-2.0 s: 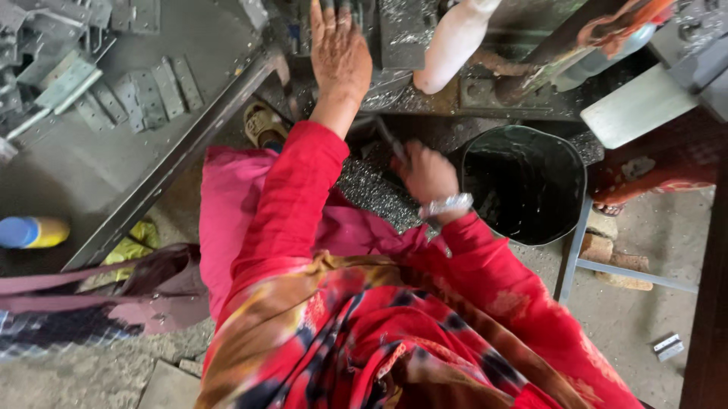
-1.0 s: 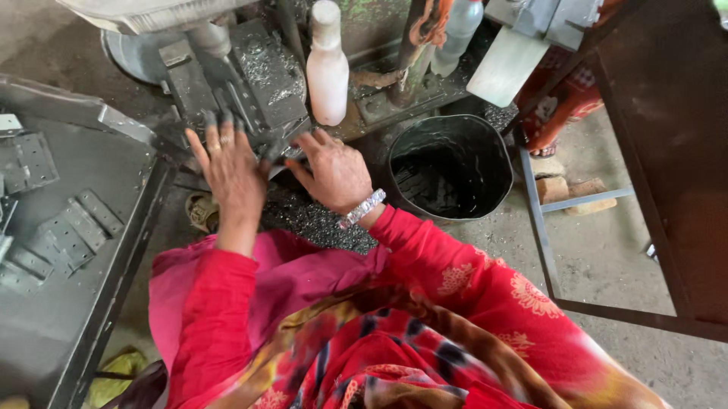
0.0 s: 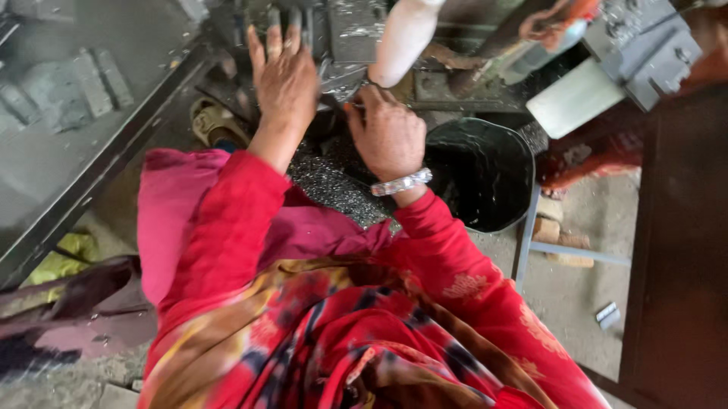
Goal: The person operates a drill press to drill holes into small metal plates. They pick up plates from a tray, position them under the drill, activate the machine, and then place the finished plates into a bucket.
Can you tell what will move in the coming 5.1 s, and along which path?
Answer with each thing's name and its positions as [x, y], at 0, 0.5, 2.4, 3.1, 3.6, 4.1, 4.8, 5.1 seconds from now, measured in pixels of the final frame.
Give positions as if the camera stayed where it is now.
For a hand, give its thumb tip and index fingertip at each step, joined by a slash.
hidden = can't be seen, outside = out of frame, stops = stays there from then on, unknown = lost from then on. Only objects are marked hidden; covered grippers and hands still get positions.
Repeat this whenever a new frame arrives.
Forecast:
bent metal drill press lever: [344, 107] [355, 159] [357, 159] [329, 119] [329, 116] [329, 117] [333, 123] [335, 123]
grey steel hinge plate: [291, 23] hidden hidden outside stops
grey steel hinge plate: [55, 93] [55, 93] [55, 93] [4, 141] outside outside outside [131, 75]
left hand: [306, 68]/[302, 47] [300, 52]/[287, 37] unknown
right hand: [348, 108]/[363, 106] [358, 180]/[370, 169] [358, 175]/[376, 165] [350, 93]/[356, 95] [361, 93]/[361, 96] [365, 96]/[367, 101] [354, 111]/[359, 110] [355, 118]/[358, 116]

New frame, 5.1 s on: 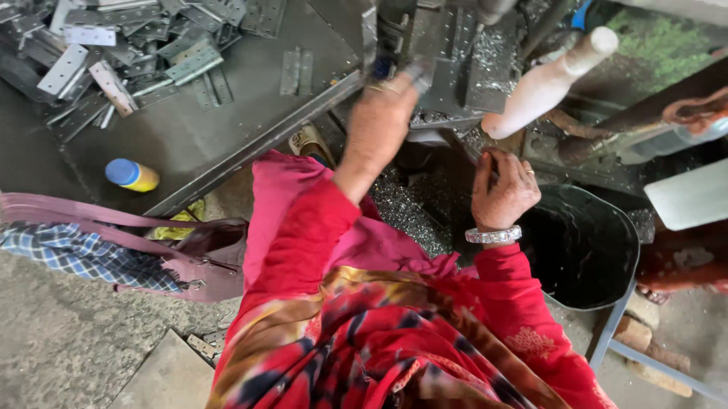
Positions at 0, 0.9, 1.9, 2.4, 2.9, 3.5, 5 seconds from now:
bent metal drill press lever: [464, 152] [469, 160] [467, 162] [466, 163] [466, 164] [465, 165] [453, 189]
grey steel hinge plate: [419, 75] [443, 69] [446, 65] [446, 64] [445, 64] [444, 66] [436, 62]
left hand: [402, 102]/[421, 85] [447, 104]/[437, 87] [442, 104]/[436, 87] [443, 106]/[436, 87] [441, 107]/[435, 86] [440, 108]/[435, 85] [442, 98]/[435, 82]
right hand: [486, 154]/[489, 153] [473, 171]/[478, 168] [472, 174]/[477, 170] [473, 174]/[477, 170] [473, 177]/[477, 171] [472, 176]/[476, 173] [450, 203]/[467, 196]

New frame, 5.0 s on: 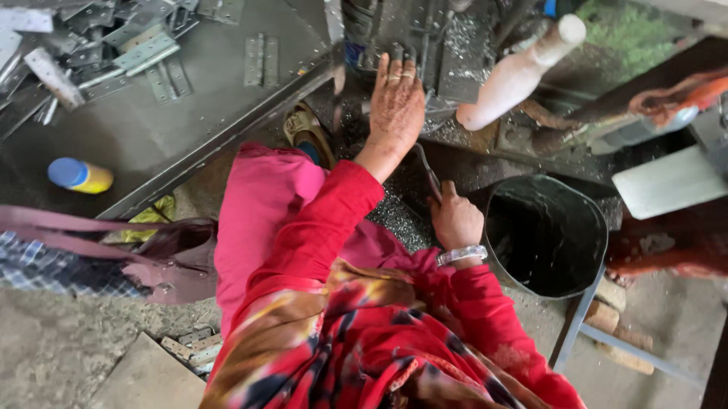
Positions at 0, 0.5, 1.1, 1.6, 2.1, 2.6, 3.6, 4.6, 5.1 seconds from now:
bent metal drill press lever: [432, 182] [430, 182] [435, 179] [437, 173] [433, 180] [431, 180] [432, 149] [436, 153] [433, 169]
grey steel hinge plate: [412, 52] [412, 43] [419, 36] [423, 18] [425, 23] [424, 10] [422, 36] [413, 43] [413, 58]
left hand: [419, 89]/[412, 72] [422, 86]/[413, 70] [425, 72]/[417, 57] [425, 62]/[418, 50] [422, 61]/[418, 45] [426, 47]/[419, 34] [423, 79]/[423, 57] [418, 75]/[413, 57] [413, 93]/[410, 71]
right hand: [429, 196]/[446, 189] [426, 197]/[446, 192] [425, 193]/[442, 190] [429, 188]/[447, 185] [425, 195]/[444, 189] [423, 198]/[441, 195] [439, 156]/[450, 153] [435, 166]/[451, 158] [428, 184]/[448, 180]

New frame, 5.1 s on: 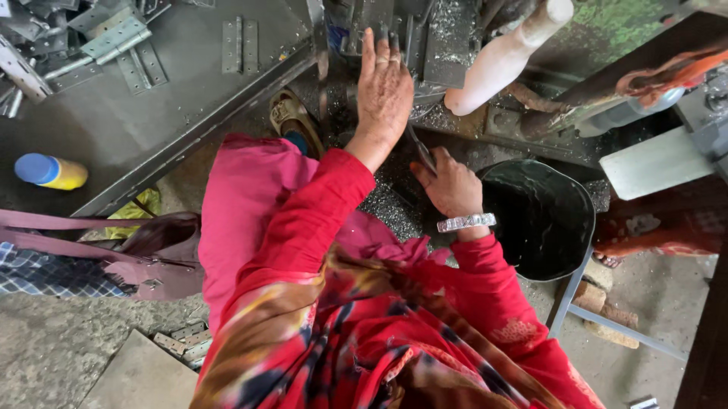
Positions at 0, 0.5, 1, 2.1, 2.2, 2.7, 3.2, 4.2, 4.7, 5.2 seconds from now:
bent metal drill press lever: [422, 152] [422, 152] [417, 151] [422, 160] [424, 153] [422, 164] [414, 167] [464, 141] [492, 110] [463, 107]
grey steel hinge plate: [398, 36] [402, 23] [394, 24] [398, 8] outside [396, 5] [392, 1] [433, 5] stops
grey steel hinge plate: [240, 47] [240, 47] [240, 47] [240, 47] [240, 47] [240, 47] [240, 47] [265, 44] [263, 39] [260, 34]
left hand: [399, 74]/[395, 51] [409, 61]/[399, 46] [405, 64]/[395, 43] [405, 46]/[399, 30] [406, 45]/[398, 30] [403, 49]/[395, 30] [402, 42]/[395, 23] [264, 63]/[233, 50] [270, 57]/[249, 52] [258, 67]/[237, 49]
right hand: [417, 168]/[437, 163] [415, 173]/[436, 168] [411, 173]/[432, 168] [418, 174]/[437, 167] [418, 174]/[436, 168] [413, 175]/[431, 170] [409, 180]/[427, 173] [461, 164]/[471, 156] outside [480, 116]/[499, 95]

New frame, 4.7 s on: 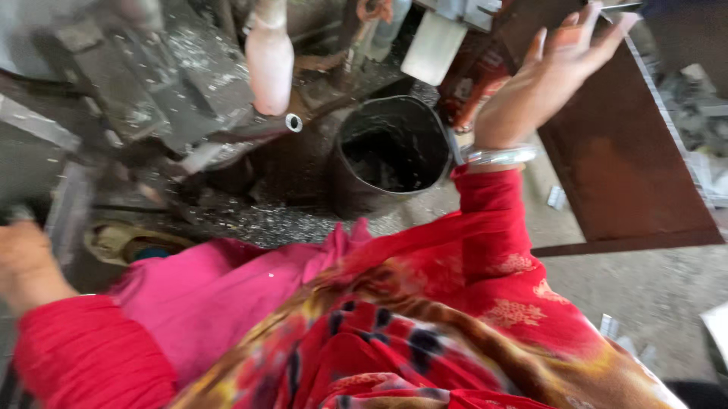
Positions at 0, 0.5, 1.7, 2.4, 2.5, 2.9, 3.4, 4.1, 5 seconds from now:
bent metal drill press lever: [264, 130] [241, 144] [223, 158] [230, 165] stops
grey steel hinge plate: [21, 217] [19, 212] outside [21, 246] [26, 245] [35, 238] [34, 240] [26, 240] [22, 243]
left hand: [58, 219]/[28, 232] [51, 239]/[10, 240] outside [100, 220]/[53, 228] [109, 231]/[48, 219] [81, 236]/[70, 226] [87, 233]/[64, 225] [55, 230]/[44, 221] [51, 233]/[39, 225]
right hand: [542, 44]/[605, 12] [260, 140]/[258, 116] [251, 140]/[232, 126] [257, 141]/[244, 132] stops

